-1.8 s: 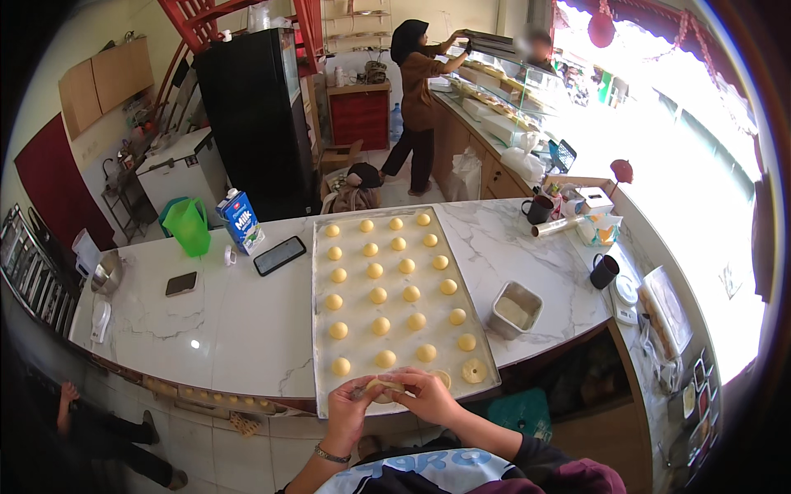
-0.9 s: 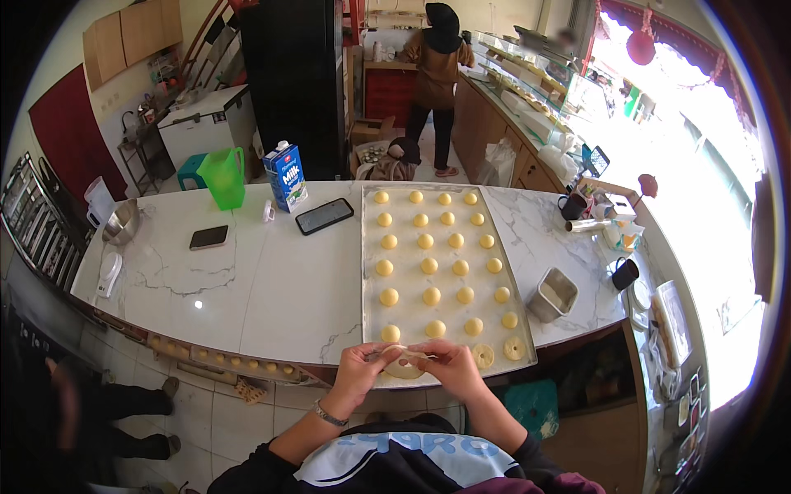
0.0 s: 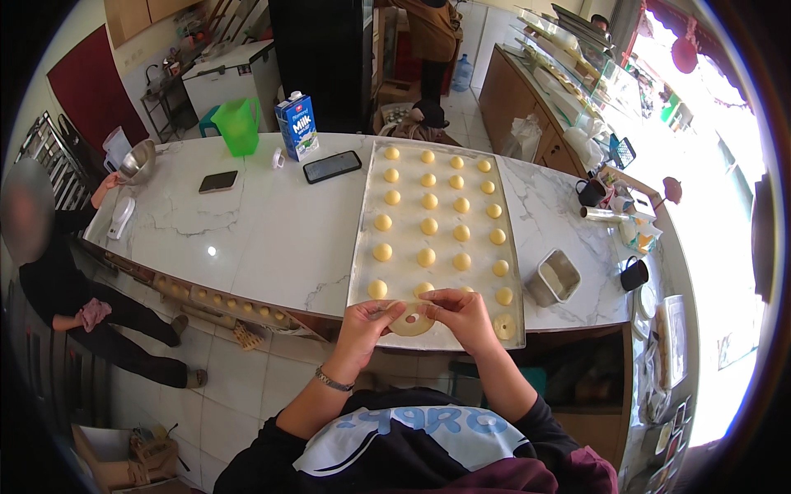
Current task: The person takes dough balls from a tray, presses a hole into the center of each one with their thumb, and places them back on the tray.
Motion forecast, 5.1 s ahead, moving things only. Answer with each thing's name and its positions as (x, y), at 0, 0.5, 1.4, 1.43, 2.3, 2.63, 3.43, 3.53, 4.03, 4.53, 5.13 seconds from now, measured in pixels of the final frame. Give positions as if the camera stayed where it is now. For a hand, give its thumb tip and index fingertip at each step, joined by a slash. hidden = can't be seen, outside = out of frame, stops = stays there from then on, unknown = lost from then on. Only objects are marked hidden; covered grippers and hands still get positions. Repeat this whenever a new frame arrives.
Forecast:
pale yellow dough piece: (410, 319) (431, 331) stops
left hand: (399, 304)/(402, 304) (425, 315)/(430, 317) (361, 326)/(364, 322) (358, 328)/(362, 324) (429, 342)/(424, 327) (381, 316)/(410, 319) (276, 371)/(301, 358) (276, 371)/(299, 358) (276, 366)/(298, 353) (310, 345)/(334, 344) (361, 314)/(368, 309)
right hand: (422, 311)/(417, 299) (444, 325)/(438, 312) (475, 294)/(471, 281) (491, 284)/(487, 273) (554, 275)/(555, 269) (415, 343)/(415, 314) (371, 357)/(364, 321) (370, 356)/(364, 319) (389, 330)/(378, 323) (379, 337)/(378, 321) (370, 336)/(378, 317)

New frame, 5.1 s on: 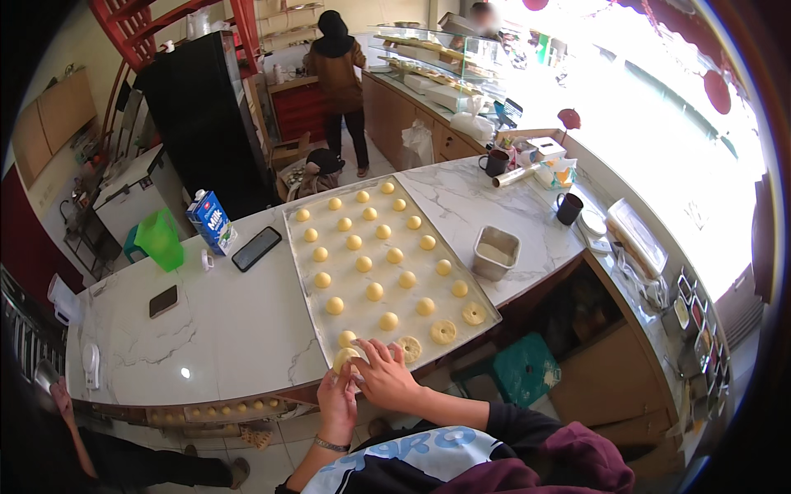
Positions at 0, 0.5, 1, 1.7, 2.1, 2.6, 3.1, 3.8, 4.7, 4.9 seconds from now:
pale yellow dough piece: (346, 361) (350, 355) (353, 357) (356, 365) (347, 368) (347, 373) stops
left hand: (341, 366)/(345, 360) (350, 357)/(344, 346) (338, 357)/(334, 348) (349, 360)/(349, 352) (336, 361)/(336, 354) (339, 364)/(341, 358) (344, 364)/(348, 361) (347, 369)/(348, 364) stops
right hand: (359, 381)/(356, 362) (358, 361)/(352, 342) (358, 355)/(351, 341) (359, 358)/(353, 349) (358, 360)/(350, 349) (353, 368)/(343, 356) (356, 365)/(344, 353) (353, 372)/(340, 361) stops

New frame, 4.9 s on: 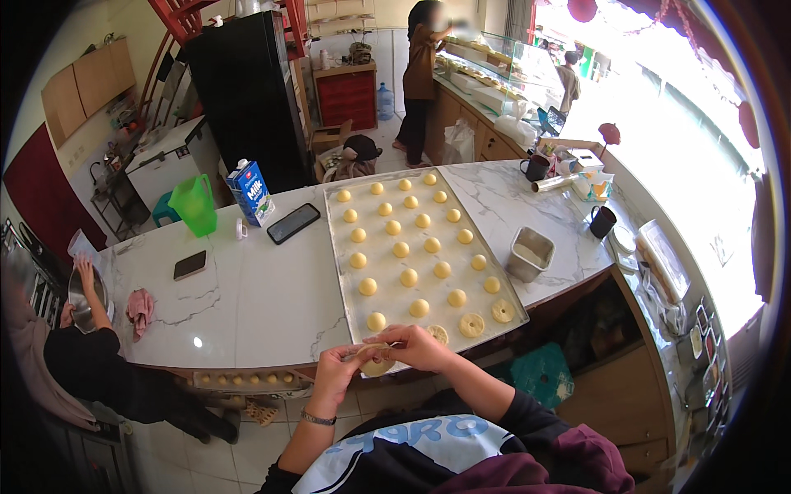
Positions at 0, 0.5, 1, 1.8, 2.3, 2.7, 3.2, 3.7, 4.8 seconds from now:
left hand: (367, 349)/(370, 348) (364, 346)/(366, 344) (369, 350)/(368, 343) (372, 351)/(374, 345) (321, 347)/(327, 343) (359, 365)/(356, 359) (382, 375)/(369, 364) (379, 377)/(366, 363) (416, 355)/(411, 358)
right hand: (379, 356)/(367, 341) (385, 351)/(373, 334) (380, 356)/(369, 338) (380, 356)/(369, 343) (391, 359)/(387, 347) (464, 299)/(463, 288) (529, 261)/(526, 256) (524, 262)/(521, 259) (524, 257)/(523, 253)

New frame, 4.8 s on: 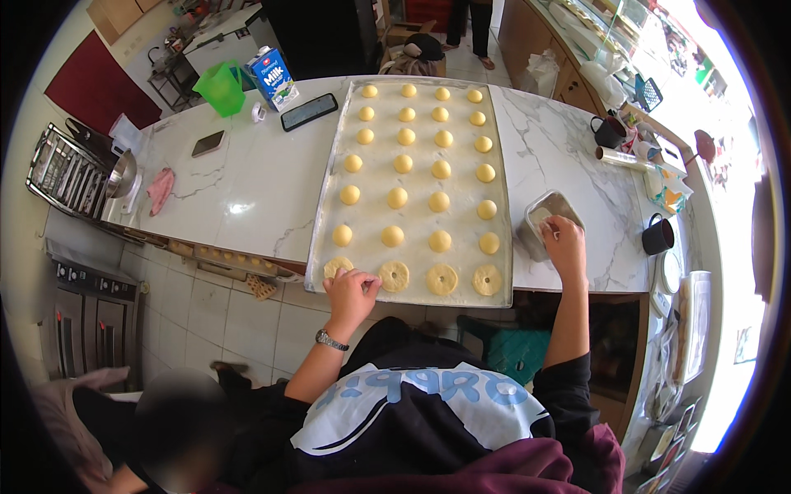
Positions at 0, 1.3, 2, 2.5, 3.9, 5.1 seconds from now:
pale yellow dough piece: (488, 243) (488, 243) (486, 244) (481, 251) (453, 247) (453, 259)
left hand: (380, 284)/(374, 285) (384, 245)/(409, 247) (380, 250)/(398, 250) (425, 260)/(444, 270) (440, 240)/(442, 226) (442, 245)/(446, 240)
right hand: (545, 229)/(548, 223) (465, 264)/(487, 235) (497, 257)/(493, 250) (476, 259)/(487, 246) (463, 251)/(464, 234) (462, 254)/(463, 237)

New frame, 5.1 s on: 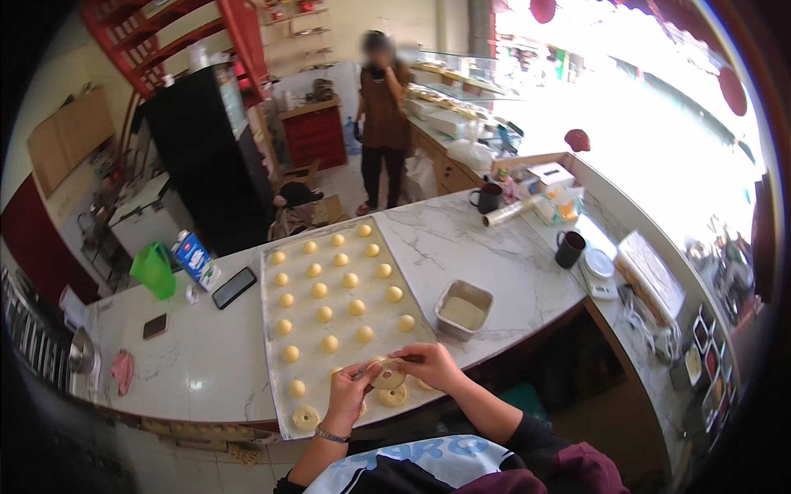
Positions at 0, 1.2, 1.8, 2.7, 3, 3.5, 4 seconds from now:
pale yellow dough piece: (387, 374) (392, 385) (387, 383) (377, 391) (374, 388) (385, 376) (418, 349)
left hand: (376, 367)/(379, 362) (384, 373)/(387, 373) (380, 378)/(385, 378) (374, 383)/(379, 383) (367, 380)/(373, 380) (366, 373)/(374, 369) (327, 390)/(336, 385)
right hand: (396, 367)/(391, 354) (398, 379)/(391, 365) (398, 379)/(388, 368) (383, 386)/(368, 373) (383, 383)/(369, 372) (393, 374)/(384, 363) (427, 346)/(418, 334)

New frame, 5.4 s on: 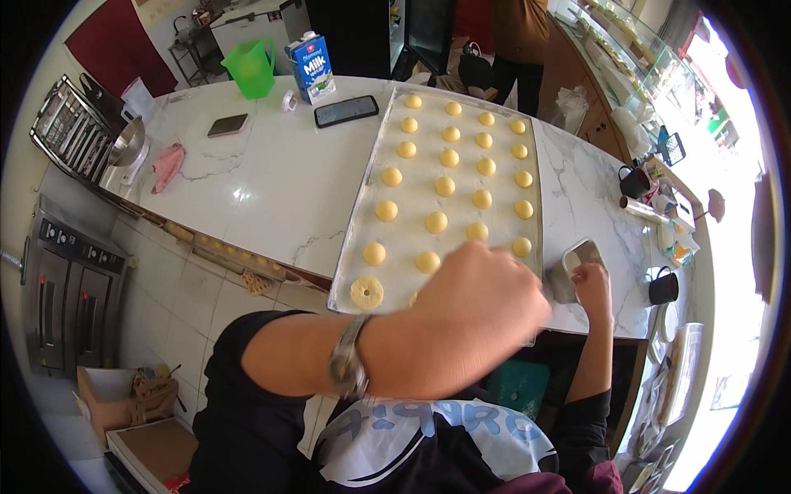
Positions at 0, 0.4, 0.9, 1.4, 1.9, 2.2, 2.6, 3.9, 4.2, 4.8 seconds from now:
pale yellow dough piece: (479, 271) (479, 271) (479, 271) (479, 271) (479, 271) (475, 273) (482, 273) (502, 281) (501, 280) (498, 286)
left hand: (482, 310)/(489, 307) (483, 294)/(490, 279) (388, 266)/(442, 276) (366, 273)/(405, 275) (365, 272)/(397, 271) unknown
right hand: (579, 279)/(575, 272) (579, 269)/(577, 258) (453, 310)/(472, 274) (449, 302)/(467, 266) (463, 292)/(473, 260) (489, 282)/(479, 275) (473, 293)/(474, 278) (490, 278)/(494, 260) (491, 276)/(494, 258) (487, 283)/(488, 264)

